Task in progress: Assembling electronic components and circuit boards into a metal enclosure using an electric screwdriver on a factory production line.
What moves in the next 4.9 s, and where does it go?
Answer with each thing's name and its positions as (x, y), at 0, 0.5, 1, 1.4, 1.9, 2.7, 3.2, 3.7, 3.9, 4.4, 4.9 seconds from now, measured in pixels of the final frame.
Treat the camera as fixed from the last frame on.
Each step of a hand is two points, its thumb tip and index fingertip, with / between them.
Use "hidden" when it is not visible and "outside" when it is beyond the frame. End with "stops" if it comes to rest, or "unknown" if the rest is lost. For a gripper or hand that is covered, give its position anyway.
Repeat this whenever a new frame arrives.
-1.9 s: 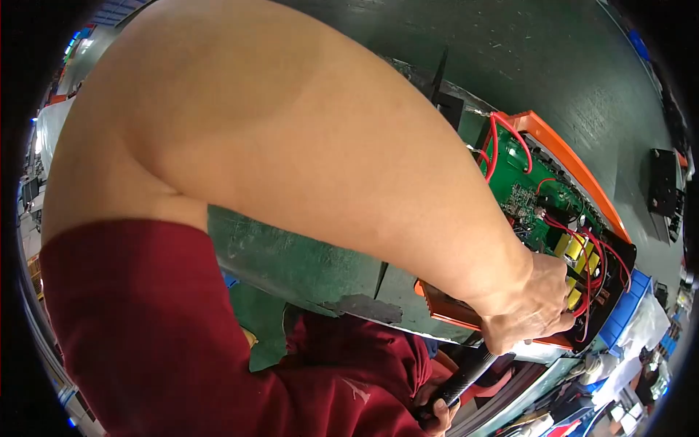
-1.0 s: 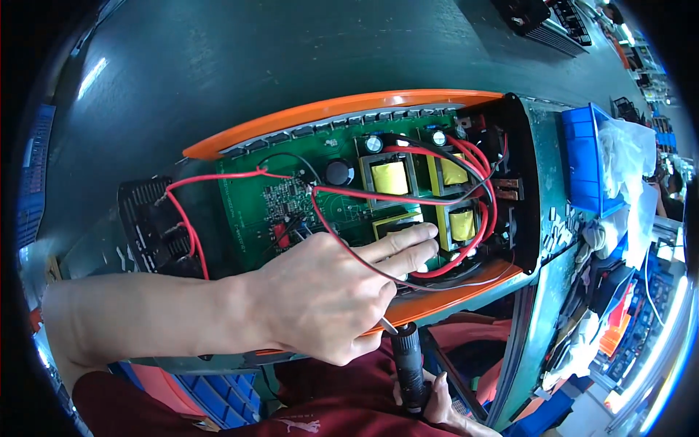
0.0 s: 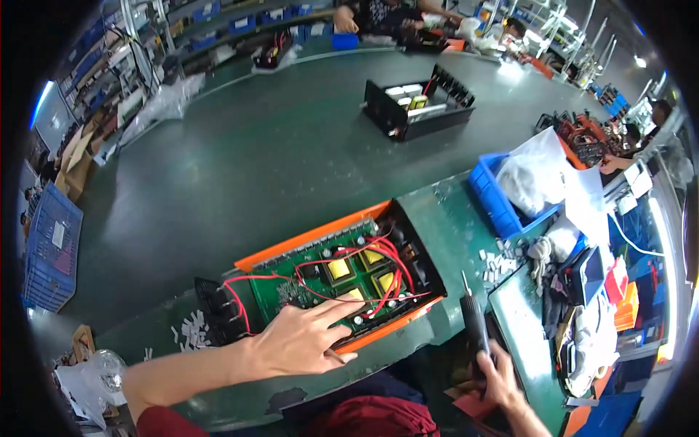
orange metal enclosure with circuit board: (333, 280) (327, 285) (372, 240) (512, 137) (523, 176) stops
black metal enclosure with circuit board: (418, 105) (418, 105) (418, 105) (418, 105) (418, 105) (361, 115) (336, 154) (324, 280) stops
black electric screwdriver: (477, 333) (472, 270) stops
metal tweezers: hidden (207, 387) (240, 397) (237, 392) (242, 395) (245, 400) (243, 400) (236, 404) (235, 404) hidden hidden
left hand: (344, 354)/(337, 336) (217, 373)/(213, 371) (236, 381)/(230, 376) (234, 378)/(230, 373) (236, 379)/(233, 376) (243, 381)/(237, 377) (241, 383)/(236, 379) (235, 384)/(231, 379) (231, 384)/(228, 379) (224, 356)/(223, 348) (273, 156)/(267, 161)
right hand: (473, 356)/(472, 348) (381, 325)/(374, 317) (433, 284)/(437, 263) (520, 182)/(532, 161) (528, 213)/(536, 195) (367, 123)/(369, 135) (373, 158)/(376, 175) (388, 313)/(392, 297) (381, 327)/(394, 300) (400, 301)/(403, 279) (389, 298)/(393, 264)

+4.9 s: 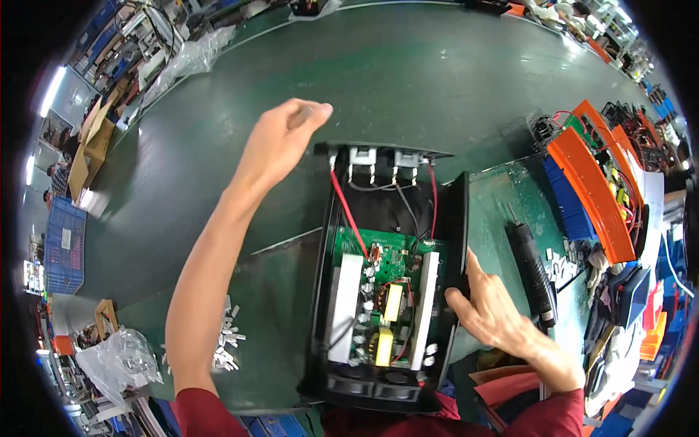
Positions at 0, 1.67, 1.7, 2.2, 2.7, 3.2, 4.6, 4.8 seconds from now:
black metal enclosure with circuit board: (382, 284) (416, 280) (416, 284) (405, 287) (411, 287) (408, 264) stops
black electric screwdriver: (532, 273) (532, 273) (532, 273) (532, 273) (532, 273) (524, 279) (525, 287) (525, 287)
left hand: (324, 114)/(315, 118) (348, 367)/(344, 360) (351, 366)/(348, 358) (357, 369)/(356, 357) (331, 384)/(321, 376) (265, 361)/(253, 355) (250, 347)/(240, 341) (251, 349)/(241, 342)
right hand: (450, 300)/(459, 258) (517, 265)/(495, 251) (525, 266)/(502, 252) (539, 261)/(512, 249) (520, 274)/(499, 262) (554, 323)/(552, 322) (607, 359)/(613, 355) (599, 351)/(605, 348)

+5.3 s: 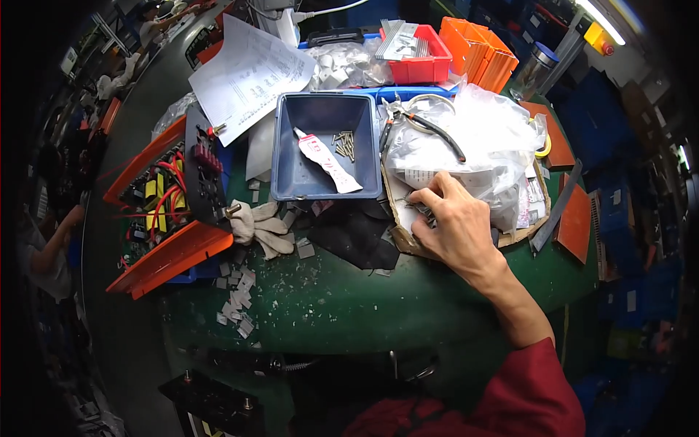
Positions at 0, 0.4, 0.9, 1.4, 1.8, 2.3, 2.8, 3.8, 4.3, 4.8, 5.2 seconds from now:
black electric screwdriver: (246, 363) (246, 363) (246, 363) (246, 363) (246, 363) (222, 350) (275, 417) outside outside stops
small metal screw: hidden hidden hidden (270, 362) outside outside hidden hidden outside outside outside
right hand: (420, 217)/(416, 200) (413, 214)/(406, 203) (414, 208)/(416, 200) (273, 366)/(261, 340) outside (235, 364)/(212, 350) (295, 426)/(247, 436) unknown

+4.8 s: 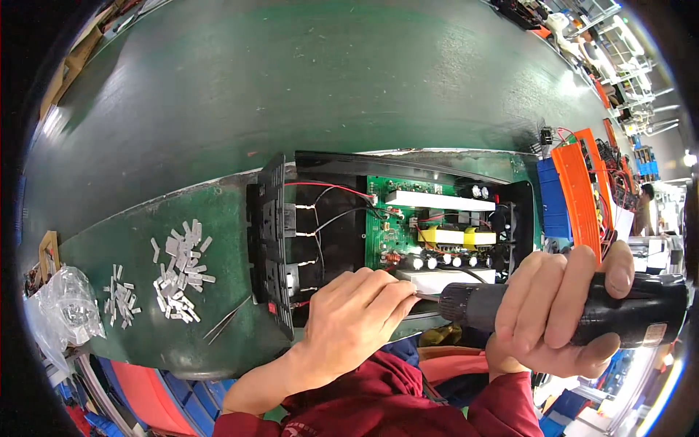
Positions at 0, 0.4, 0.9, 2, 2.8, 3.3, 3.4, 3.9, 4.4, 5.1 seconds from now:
black electric screwdriver: (568, 309) (560, 303) (560, 295) (446, 176) (426, 173) (422, 199) (425, 200) (432, 201) (475, 217) (491, 204)
small metal screw: (417, 294) (415, 296) (413, 295) (306, 217) (292, 214) (286, 220) (290, 220) (296, 215) (328, 232) (347, 239)
left hand: (405, 301)/(404, 292) (406, 304)/(406, 294) (407, 304)/(406, 291) (406, 317)/(379, 289) (409, 317)/(381, 288) (409, 320)/(379, 288) (412, 323)/(380, 288) (406, 331)/(378, 288) (405, 329)/(375, 291) (404, 328)/(377, 285)
right hand: (606, 363)/(612, 271) (599, 360)/(604, 268) (614, 335)/(608, 252) (469, 158)/(436, 97) (439, 152)/(416, 100) (377, 205)/(404, 174) (379, 205)/(408, 176) (387, 217)/(414, 181) (393, 237)/(422, 190) (428, 211)/(432, 167)

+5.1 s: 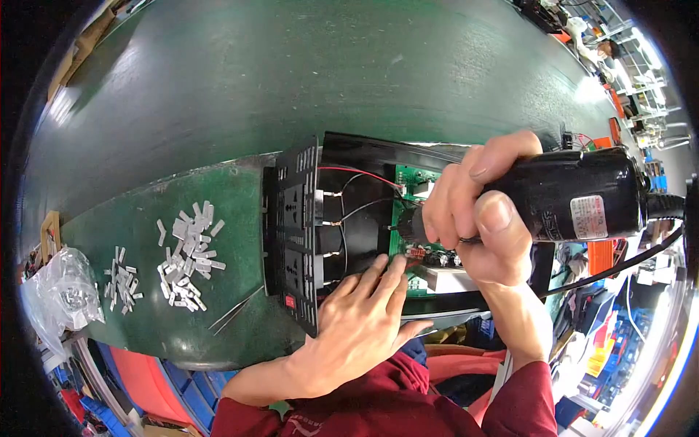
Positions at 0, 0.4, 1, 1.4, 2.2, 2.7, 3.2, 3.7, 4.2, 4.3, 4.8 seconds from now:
black electric screwdriver: (530, 203) (518, 221) (567, 258) (538, 229) stops
white and pink glue tube: hidden hidden hidden (598, 318) (598, 318) (596, 313) (592, 301) (543, 326) (545, 305) (547, 301) (469, 239)
left hand: (421, 322)/(396, 277) (420, 325)/(394, 280) (394, 315)/(383, 283) (400, 312)/(388, 281) (398, 308)/(386, 280) (407, 327)/(409, 303) (547, 314)/(576, 276) (539, 323)/(535, 315) (466, 43)/(434, 62) (393, 46)/(380, 44) (273, 74)/(262, 50)
right hand: (477, 204)/(475, 162) (435, 218)/(452, 192) (584, 259)/(577, 245) (547, 258)/(552, 247) (608, 295)/(607, 298) (587, 309)/(583, 316) (576, 297)/(559, 290) (536, 331)/(525, 316) (530, 310)/(516, 308) (529, 305)/(517, 300) (467, 250)/(469, 234)

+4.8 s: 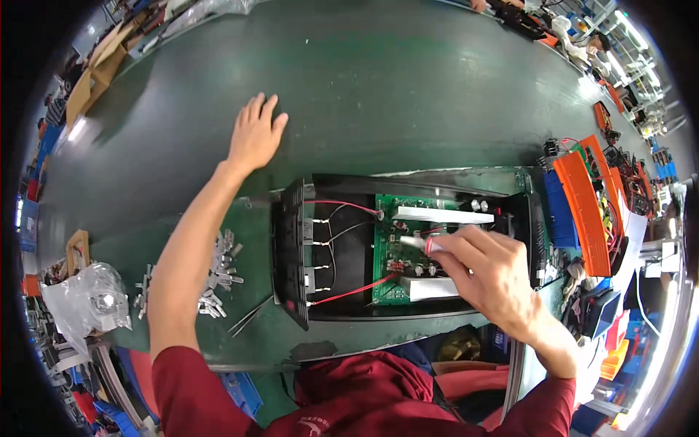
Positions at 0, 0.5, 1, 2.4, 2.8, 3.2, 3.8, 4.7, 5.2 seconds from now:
white and pink glue tube: (433, 246) (419, 235) (408, 250) (489, 241) (580, 310) (484, 273) (405, 226) (404, 226) hidden
left hand: (279, 118)/(268, 97) (261, 119)/(252, 99) unknown
right hand: (440, 258)/(439, 243) (439, 251)/(436, 241) (431, 263)/(427, 252) (483, 261)/(488, 249) (567, 307)/(564, 304) (489, 286)/(489, 268) (445, 237)/(436, 225) (449, 249)/(437, 232) (448, 246)/(452, 244)

